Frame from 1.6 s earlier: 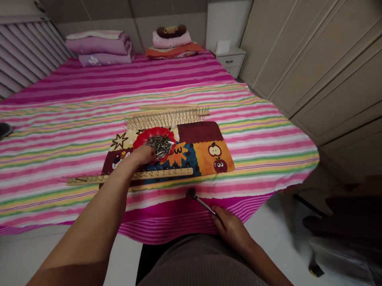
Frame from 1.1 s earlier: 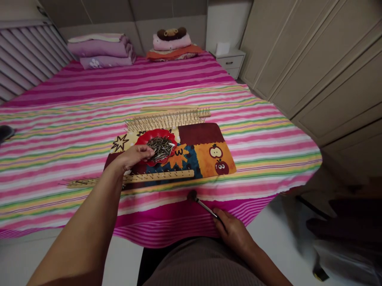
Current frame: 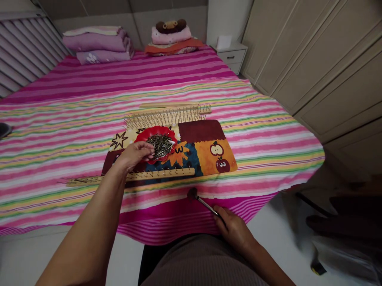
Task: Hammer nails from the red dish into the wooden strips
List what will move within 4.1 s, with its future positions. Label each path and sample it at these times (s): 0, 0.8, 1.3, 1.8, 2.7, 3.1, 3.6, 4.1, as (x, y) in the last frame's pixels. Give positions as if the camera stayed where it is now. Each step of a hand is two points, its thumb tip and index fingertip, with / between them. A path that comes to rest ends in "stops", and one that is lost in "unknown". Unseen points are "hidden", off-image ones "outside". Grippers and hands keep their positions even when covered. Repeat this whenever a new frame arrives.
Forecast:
claw hammer with black grip: (209, 207) (210, 208) (210, 209) (210, 208) (204, 186) (210, 187) (212, 208) (210, 206)
small metal nail: (153, 148) (171, 170) (177, 171) (180, 171) (182, 170) (182, 170) hidden hidden
left hand: (156, 151)/(152, 149) (171, 171)/(168, 167) (178, 171)/(176, 170) (180, 172)/(180, 171) (182, 172)/(184, 172) (182, 172)/(184, 172) (166, 170)/(167, 167) (147, 156)/(148, 156)
right hand: (216, 216)/(209, 206) (216, 216)/(209, 205) (215, 216)/(209, 207) (216, 217)/(210, 207) (212, 201)/(205, 186) (219, 208)/(212, 191) (220, 217)/(213, 207) (219, 214)/(211, 205)

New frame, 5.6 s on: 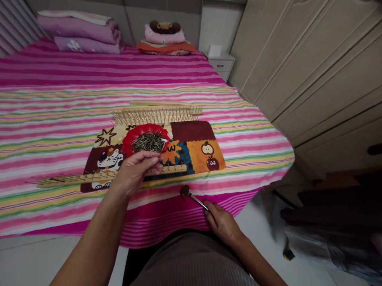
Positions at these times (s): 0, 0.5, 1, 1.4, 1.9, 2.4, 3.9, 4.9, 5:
claw hammer with black grip: (201, 204) (200, 204) (200, 205) (200, 204) (199, 204) (199, 205) (212, 195) (217, 183) (218, 182)
small metal nail: (160, 158) (180, 166) (181, 167) (182, 167) (182, 167) (179, 168) (182, 165) (181, 166) hidden
left hand: (159, 159)/(158, 156) (182, 167)/(178, 166) (181, 167)/(180, 166) (183, 168)/(182, 167) (182, 169)/(182, 167) (179, 169)/(178, 167) (182, 167)/(183, 165) (182, 171)/(183, 165) (181, 176)/(182, 169)
right hand: (208, 211)/(202, 201) (208, 212)/(203, 202) (207, 213)/(202, 202) (208, 213)/(203, 202) (208, 213)/(203, 203) (207, 213)/(203, 202) (218, 208)/(212, 199) (221, 199)/(217, 188) (223, 195)/(219, 184)

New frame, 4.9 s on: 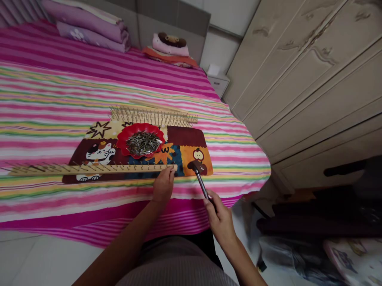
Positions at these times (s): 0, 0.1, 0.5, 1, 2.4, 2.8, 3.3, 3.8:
claw hammer with black grip: (203, 187) (204, 186) (205, 159) (204, 163) stops
wooden strip studded with nails: (95, 168) (95, 168) (95, 168) (105, 169) (136, 181) (126, 180) (148, 186) (153, 174)
left hand: (172, 171)/(174, 167) (171, 177)/(172, 170) (152, 208)/(154, 202) (148, 210)/(152, 204) (116, 185)/(119, 182) (124, 186)/(122, 184) (144, 193)/(149, 187) (156, 197)/(161, 187)
right hand: (206, 200)/(203, 190) (208, 197)/(205, 186) (204, 165)/(201, 157) (175, 173)/(173, 158) (191, 203)/(191, 192) (203, 194)/(203, 176) (146, 192)/(142, 182) (159, 177)/(150, 169)

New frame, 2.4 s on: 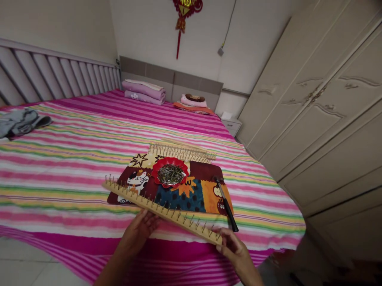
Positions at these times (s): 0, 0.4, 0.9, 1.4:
wooden strip studded with nails: (161, 211) (155, 208) (172, 218) (177, 204)
left hand: (149, 210)/(151, 208) (158, 212)/(156, 210) (176, 222)/(178, 218) (184, 229)/(186, 220)
right hand: (217, 244)/(216, 232) (229, 235)/(229, 215) (177, 222)/(173, 211) (188, 208)/(180, 199)

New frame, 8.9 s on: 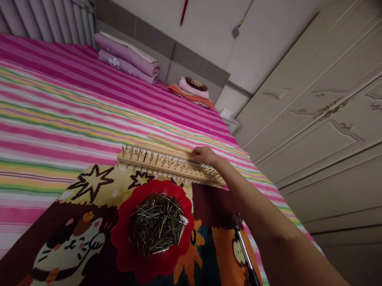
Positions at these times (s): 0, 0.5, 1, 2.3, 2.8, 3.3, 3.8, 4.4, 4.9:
bare wooden strip with holes: (182, 149) (181, 149) (172, 160) hidden hidden hidden hidden hidden hidden
right hand: (194, 157)/(191, 154) (197, 160)/(195, 159) (227, 179)/(223, 172) unknown

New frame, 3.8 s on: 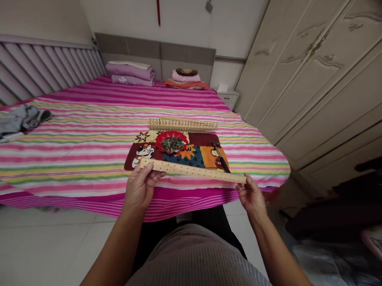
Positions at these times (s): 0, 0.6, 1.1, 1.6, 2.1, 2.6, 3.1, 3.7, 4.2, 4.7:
bare wooden strip with holes: (192, 172) (196, 170) (194, 173) (194, 178) (190, 180) (187, 181) (188, 183) (183, 175) (181, 164) (179, 163)
left hand: (153, 162)/(150, 165) (150, 157)/(152, 157) (152, 168)/(151, 158) (151, 184)/(149, 168) (149, 184)/(145, 168) (148, 186)/(145, 172) (148, 188)/(145, 175) (146, 177)/(143, 174) (146, 165)/(143, 163) (145, 166)/(147, 164)
right hand: (245, 176)/(245, 174) (256, 175)/(255, 176) (255, 183)/(255, 181) (253, 185)/(259, 182) (252, 184)/(259, 182) (247, 185)/(253, 182) (241, 186)/(244, 181) (228, 176)/(229, 174) (218, 162)/(222, 162) (218, 163)/(218, 162)

